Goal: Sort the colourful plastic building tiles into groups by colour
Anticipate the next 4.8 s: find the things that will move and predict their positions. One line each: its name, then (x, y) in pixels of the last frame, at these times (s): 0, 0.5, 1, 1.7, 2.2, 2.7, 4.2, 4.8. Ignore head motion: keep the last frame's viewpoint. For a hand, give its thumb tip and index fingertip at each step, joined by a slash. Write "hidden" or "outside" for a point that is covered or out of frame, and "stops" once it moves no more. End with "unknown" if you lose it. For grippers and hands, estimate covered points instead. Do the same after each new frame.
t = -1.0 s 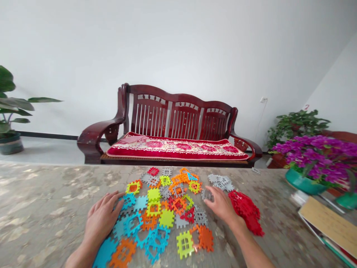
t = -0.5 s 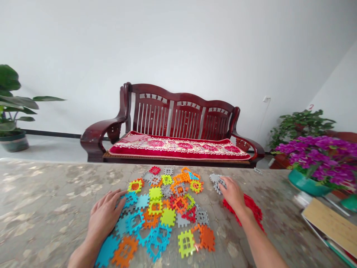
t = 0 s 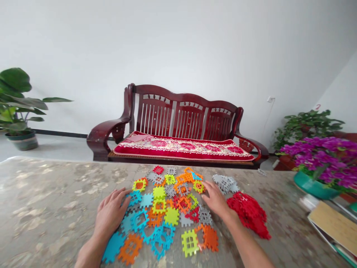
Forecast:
grey cut-out tile: (183, 189) (183, 189) (179, 190) (174, 191) (176, 192) (170, 189) (218, 179) (222, 181)
right hand: (205, 196)/(201, 184) (203, 200)/(199, 198) (174, 196)/(169, 192) (175, 195)/(173, 185) (174, 196)/(175, 196) (172, 195)/(172, 188) (219, 185)/(218, 177) (224, 183)/(221, 176)

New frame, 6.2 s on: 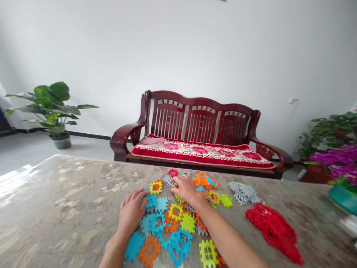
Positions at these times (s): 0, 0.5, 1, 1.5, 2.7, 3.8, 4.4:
small bunch of grey tiles: (169, 182) (169, 182) (167, 187) (167, 184) (162, 179) hidden hidden
right hand: (172, 189)/(173, 183) (175, 193)/(172, 187) (168, 193)/(168, 184) (169, 188)/(167, 187) (163, 184)/(163, 178) (164, 183)/(160, 178) (168, 178)/(162, 173)

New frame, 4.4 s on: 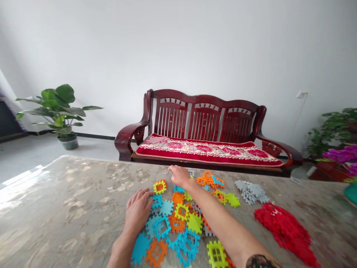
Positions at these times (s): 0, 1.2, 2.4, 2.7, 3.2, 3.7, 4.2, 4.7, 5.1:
small bunch of grey tiles: hidden (255, 237) (265, 253) stops
red plastic tile: hidden (240, 223) (240, 223) (240, 223) (234, 218) (267, 212) (292, 227) (296, 236) hidden
blue cut-out tiles: (188, 246) (188, 246) (183, 238) (183, 238) (178, 233) stops
lime green window tile: (217, 255) (217, 255) (201, 247) (198, 240) (194, 236) stops
solid orange tile: hidden (238, 254) (215, 245) (213, 246) (218, 253) stops
left hand: (149, 198)/(154, 194) (150, 196)/(153, 191) (181, 237)/(175, 210) (192, 247)/(184, 217) (134, 208)/(133, 199) (136, 207)/(135, 200) (140, 209)/(140, 202) (141, 209)/(141, 202) (140, 213)/(142, 203)
right hand: (173, 177)/(167, 173) (259, 227)/(252, 218) (219, 224)/(216, 221) (215, 221)/(210, 215) (233, 218)/(232, 216) (274, 214)/(267, 202) (306, 226)/(299, 213) (245, 216)/(234, 208) (222, 216)/(214, 211)

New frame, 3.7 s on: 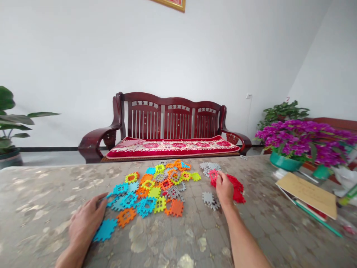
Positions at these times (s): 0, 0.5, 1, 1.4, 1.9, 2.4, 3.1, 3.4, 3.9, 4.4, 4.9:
red plastic tile: (214, 176) (230, 182) (228, 185) hidden hidden hidden hidden hidden hidden hidden hidden
red cut-out tile: hidden hidden hidden hidden (167, 194) (168, 194) (176, 184) (200, 176) (231, 186) stops
left hand: (105, 198)/(105, 194) (110, 198)/(110, 195) (111, 198)/(112, 195) (109, 201)/(113, 195) (110, 201)/(114, 194) (110, 201)/(114, 194) (111, 200)/(114, 194) stops
right hand: (219, 177)/(217, 172) (237, 180)/(236, 174) (200, 183)/(194, 180) (183, 187)/(178, 185) (175, 192)/(171, 187) (176, 192)/(170, 191) (179, 183)/(176, 184) (203, 172)/(200, 171) (238, 179)/(236, 176) (209, 202)/(205, 189) (214, 199)/(214, 186)

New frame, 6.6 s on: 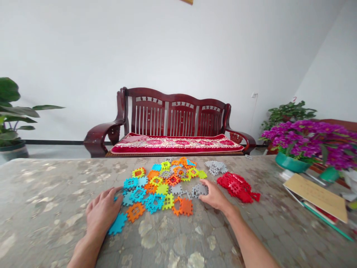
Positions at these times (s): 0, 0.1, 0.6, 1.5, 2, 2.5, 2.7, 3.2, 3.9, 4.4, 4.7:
small bunch of grey tiles: (201, 190) (201, 190) (202, 191) (209, 187) (208, 189) (211, 190) stops
grey window tile: (196, 192) (196, 192) (200, 191) (207, 189) (206, 191) hidden hidden hidden hidden hidden hidden
blue cut-out tiles: (155, 203) (155, 203) (155, 203) (155, 203) (155, 203) (155, 203) (155, 203) (168, 203) (170, 205) (169, 208) (168, 209)
blue arch-window tile: (138, 194) (138, 194) (138, 194) (138, 194) (138, 194) (149, 197) (145, 204) stops
solid orange tile: (186, 207) (186, 207) (186, 207) (186, 207) (186, 207) (191, 210) (191, 211) hidden hidden (199, 211) (199, 211)
left hand: (120, 194)/(121, 188) (120, 194)/(121, 188) (121, 194)/(121, 188) (121, 193)/(121, 188) (131, 194)/(129, 185) (142, 189)/(140, 181) (130, 188)/(130, 181) (131, 193)/(133, 186) stops
right hand: (202, 197)/(199, 181) (202, 198)/(199, 181) (203, 196)/(201, 181) (211, 189)/(209, 179) (209, 188)/(206, 183) (193, 200)/(189, 196) (192, 201)/(187, 196) (172, 216)/(170, 200) (177, 211)/(177, 209) (175, 209)/(175, 211) (176, 207)/(175, 208)

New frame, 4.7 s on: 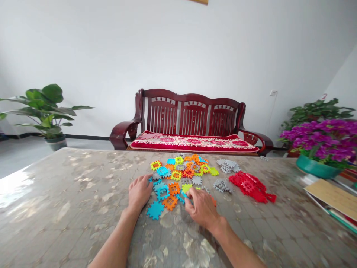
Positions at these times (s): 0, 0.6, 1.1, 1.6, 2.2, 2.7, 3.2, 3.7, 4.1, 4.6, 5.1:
blue cut-out tiles: (182, 197) (184, 196) (182, 198) (221, 186) (271, 209) (271, 213) stops
blue arch-window tile: (162, 192) (162, 192) (162, 192) (162, 192) (162, 192) (162, 192) (166, 192) (174, 189) (172, 187) (175, 188) (167, 189)
right hand: (189, 197)/(189, 198) (185, 200)/(185, 197) (182, 203)/(179, 188) (219, 190)/(219, 177) (270, 207)/(273, 196) (198, 202)/(190, 194) (170, 196)/(167, 188) (181, 191)/(176, 180) (175, 192)/(174, 185) (177, 189)/(176, 186) (176, 193)/(175, 180)

